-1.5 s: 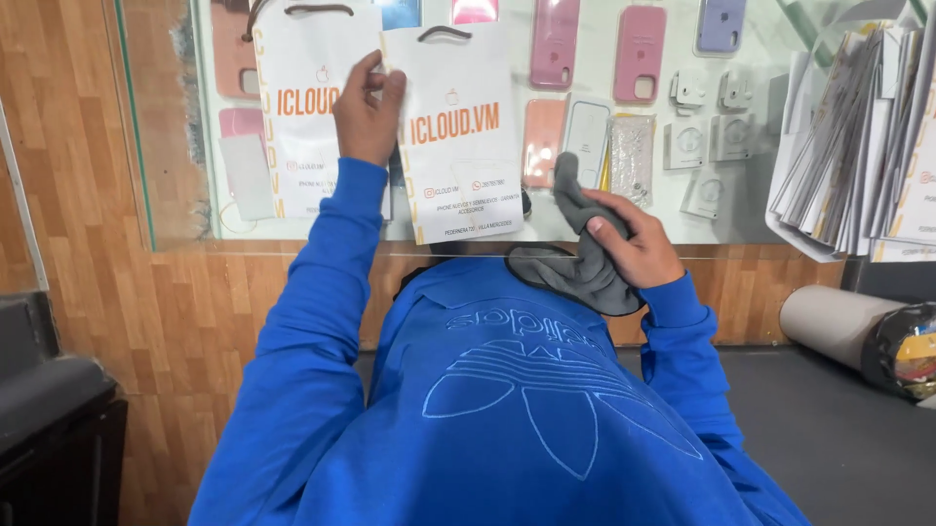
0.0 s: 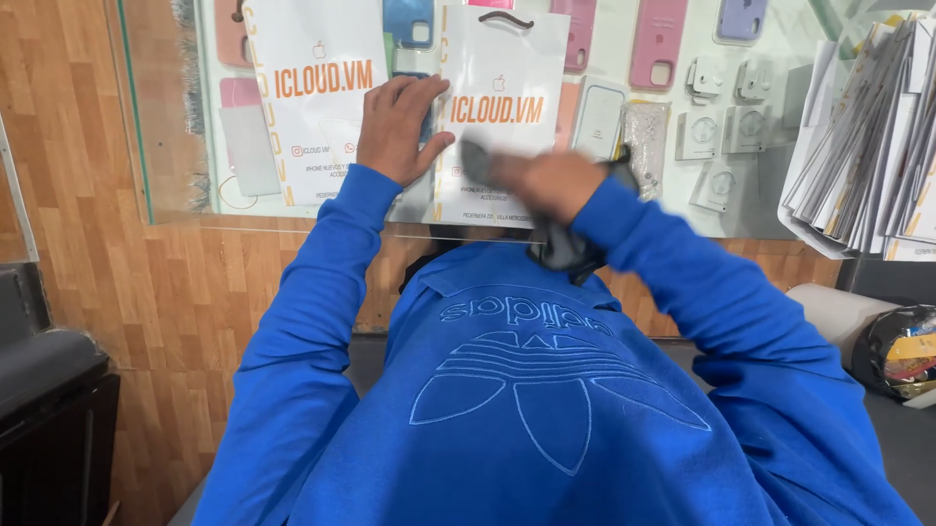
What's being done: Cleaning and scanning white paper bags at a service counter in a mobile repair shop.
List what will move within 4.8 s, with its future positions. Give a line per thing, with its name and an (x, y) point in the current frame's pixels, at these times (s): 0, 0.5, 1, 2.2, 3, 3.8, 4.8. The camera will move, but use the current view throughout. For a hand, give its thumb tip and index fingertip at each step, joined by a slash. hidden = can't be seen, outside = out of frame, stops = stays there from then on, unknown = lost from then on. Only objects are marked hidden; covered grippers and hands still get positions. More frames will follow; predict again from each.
gray and blue cleaning cloth: (553, 216) (556, 162) (507, 128) (515, 211) (564, 234) (544, 219) (582, 199)
left hand: (450, 137)/(444, 86) (457, 153)/(430, 67) (459, 152)/(438, 76) (448, 131)/(457, 104) stops
right hand: (472, 160)/(484, 194) (528, 88)/(523, 64) (484, 41)/(472, 19) (481, 207)/(458, 180) (547, 224)/(539, 206) (510, 225)/(496, 212) (530, 160)/(510, 140)

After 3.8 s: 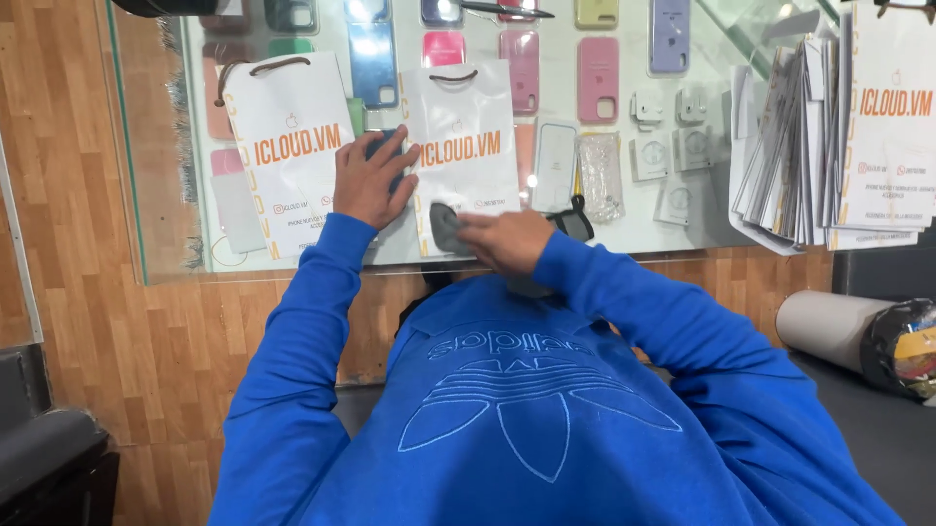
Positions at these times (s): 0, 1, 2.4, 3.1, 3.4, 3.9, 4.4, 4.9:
gray and blue cleaning cloth: (505, 241) (537, 220) (618, 198) (518, 219) (509, 224) (542, 191) (531, 178) (513, 169)
white ICLOUD.VM paper bag: (462, 156) (462, 156) (482, 189) (471, 153) stops
left hand: (413, 176)/(417, 152) (413, 177)/(418, 153) (471, 270)/(484, 261) (452, 245)/(453, 265) (470, 237)/(464, 210) (480, 240)/(472, 205) (479, 241)/(473, 210) (478, 241)/(472, 212)
right hand: (474, 250)/(460, 239) (484, 189)/(465, 174) (643, 133)/(639, 107) (501, 205)/(485, 190) (492, 215)/(483, 200) (529, 128)/(524, 110) (515, 108)/(509, 91) (477, 98)/(472, 78)

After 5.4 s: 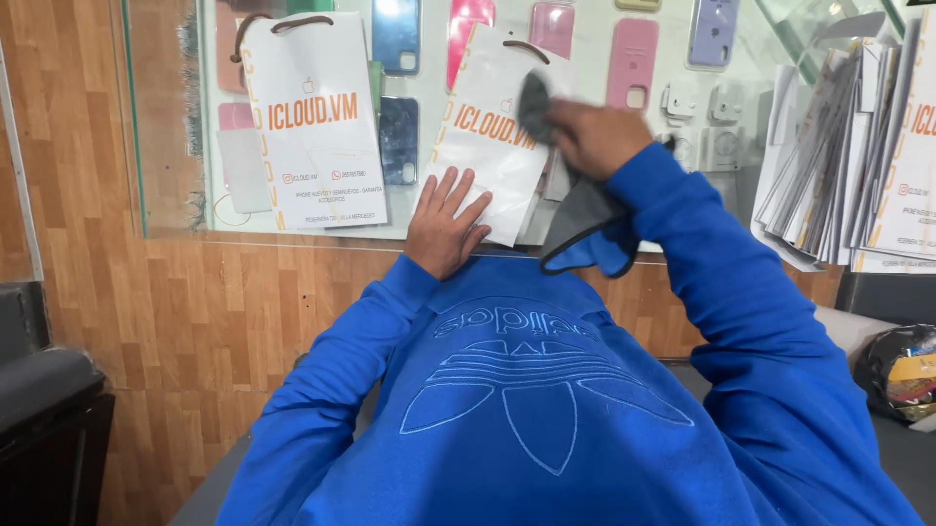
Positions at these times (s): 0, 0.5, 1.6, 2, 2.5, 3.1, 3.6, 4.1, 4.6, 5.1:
gray and blue cleaning cloth: (578, 183) (553, 213) (544, 234) (580, 260) (587, 220) (558, 230) (534, 244) (528, 260) (615, 310) outside
white ICLOUD.VM paper bag: (493, 136) (493, 136) (493, 136) (501, 165) (420, 148) (304, 128) (304, 125) (319, 123) stops
left hand: (491, 227)/(490, 195) (477, 228)/(492, 193) (476, 227)/(479, 184) (489, 242)/(500, 212) (351, 222)/(365, 188) (375, 241)/(354, 188) (328, 192)/(289, 157) (302, 156)/(281, 128) (483, 214)/(477, 207) (928, 402)/outside
right hand: (560, 138)/(547, 120) (516, 184)/(500, 167) (532, 230)/(519, 213) (570, 229)/(553, 212) (588, 187)/(582, 157) (552, 203)/(544, 178) (526, 215)/(519, 193) (525, 240)/(522, 217) (615, 295)/(605, 268) outside

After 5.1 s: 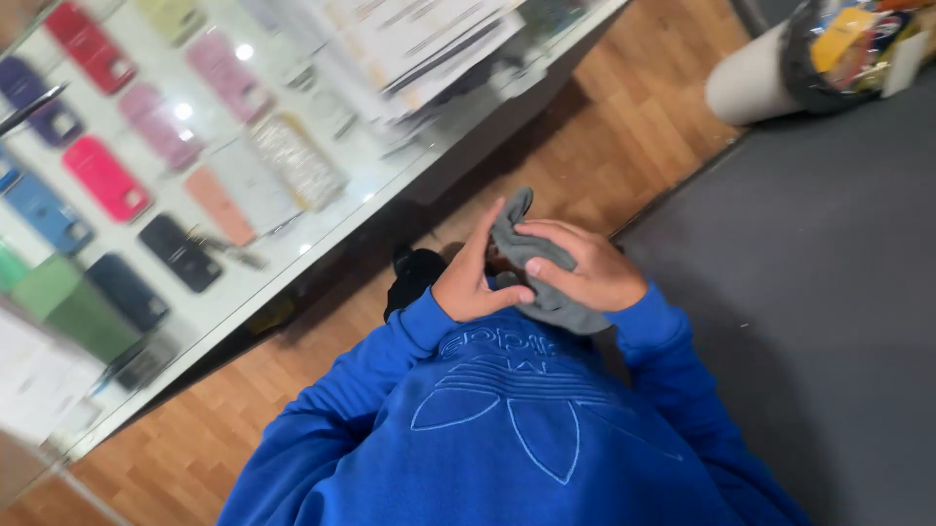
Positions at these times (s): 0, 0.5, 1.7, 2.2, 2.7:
gray and blue cleaning cloth: (538, 270) (752, 197) outside outside outside
left hand: (535, 293)/(499, 196) (750, 195)/(716, 118) outside outside outside
right hand: (531, 264)/(519, 226) (773, 170)/(757, 132) outside unknown

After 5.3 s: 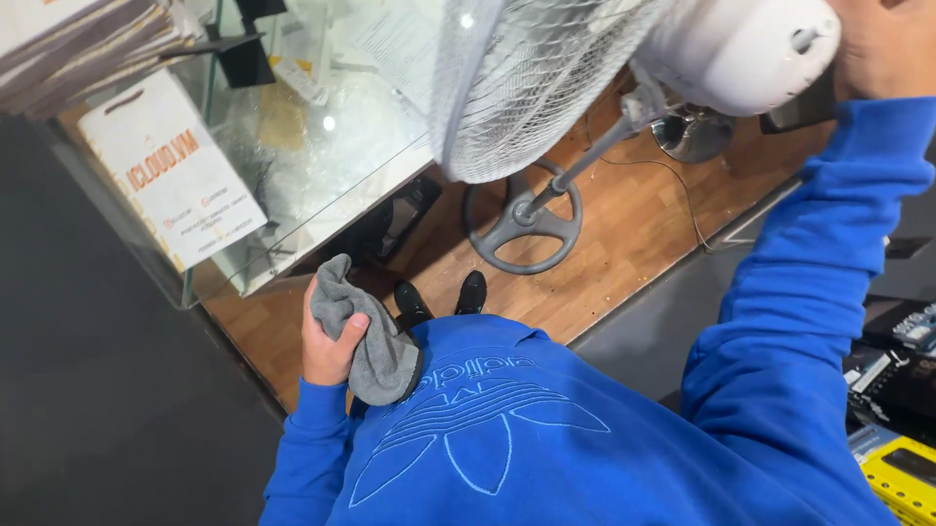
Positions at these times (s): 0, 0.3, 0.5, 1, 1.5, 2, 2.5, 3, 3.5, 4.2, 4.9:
gray and blue cleaning cloth: (366, 336) (310, 367) (206, 407) outside outside outside outside outside outside outside outside
left hand: (375, 306)/(329, 260) (315, 341)/(272, 295) (209, 380)/(162, 338) outside outside outside outside outside outside outside outside

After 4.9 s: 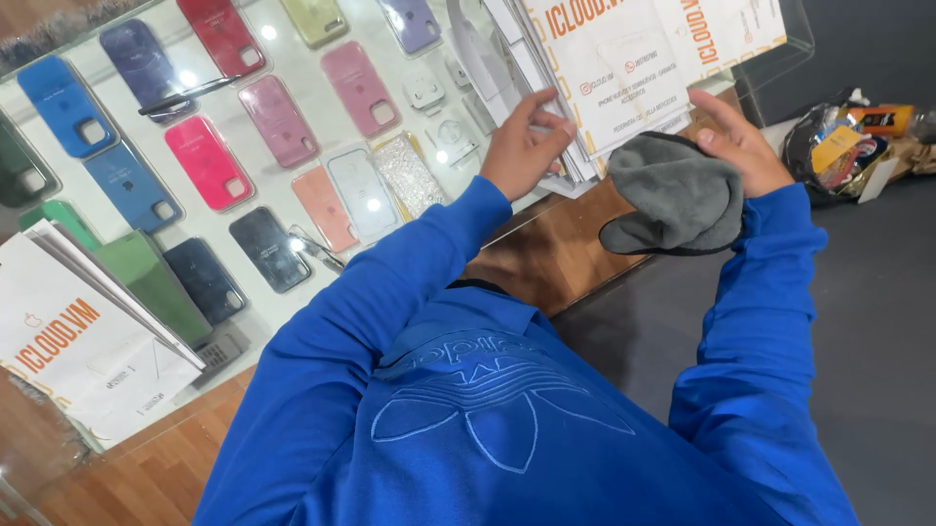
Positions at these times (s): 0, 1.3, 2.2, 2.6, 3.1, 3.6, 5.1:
gray and blue cleaning cloth: (673, 194) (398, 268) (345, 203) (341, 224) (339, 247) (329, 218) (279, 197)
white ICLOUD.VM paper bag: (614, 51) (246, 236) (199, 258) stops
left hand: (573, 128)/(555, 93) (277, 300)/(249, 283) (311, 318)/(280, 282) (307, 313)/(278, 280) (315, 309)/(283, 287) (298, 308)/(278, 291) (303, 306)/(253, 266)
right hand: (702, 135)/(691, 95) (393, 258)/(384, 183) (357, 191)/(325, 174) (307, 249)/(280, 246) (295, 285)/(261, 288) (262, 256)/(241, 209) (214, 223)/(178, 197)

